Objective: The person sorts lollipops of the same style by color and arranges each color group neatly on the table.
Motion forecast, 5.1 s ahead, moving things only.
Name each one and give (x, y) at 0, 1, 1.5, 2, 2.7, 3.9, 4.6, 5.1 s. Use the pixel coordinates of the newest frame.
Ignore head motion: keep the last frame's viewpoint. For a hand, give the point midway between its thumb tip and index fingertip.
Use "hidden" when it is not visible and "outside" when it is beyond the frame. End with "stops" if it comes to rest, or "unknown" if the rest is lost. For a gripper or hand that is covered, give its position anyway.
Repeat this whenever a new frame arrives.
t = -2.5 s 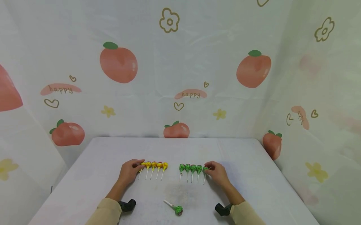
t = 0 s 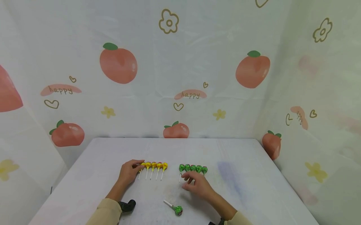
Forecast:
green lollipop: (177, 209) (175, 211) (175, 211) (182, 191) (191, 176) (209, 169) stops
right hand: (180, 183) (170, 209) (170, 211) (178, 191) (189, 177) (206, 167) (208, 170) (208, 171)

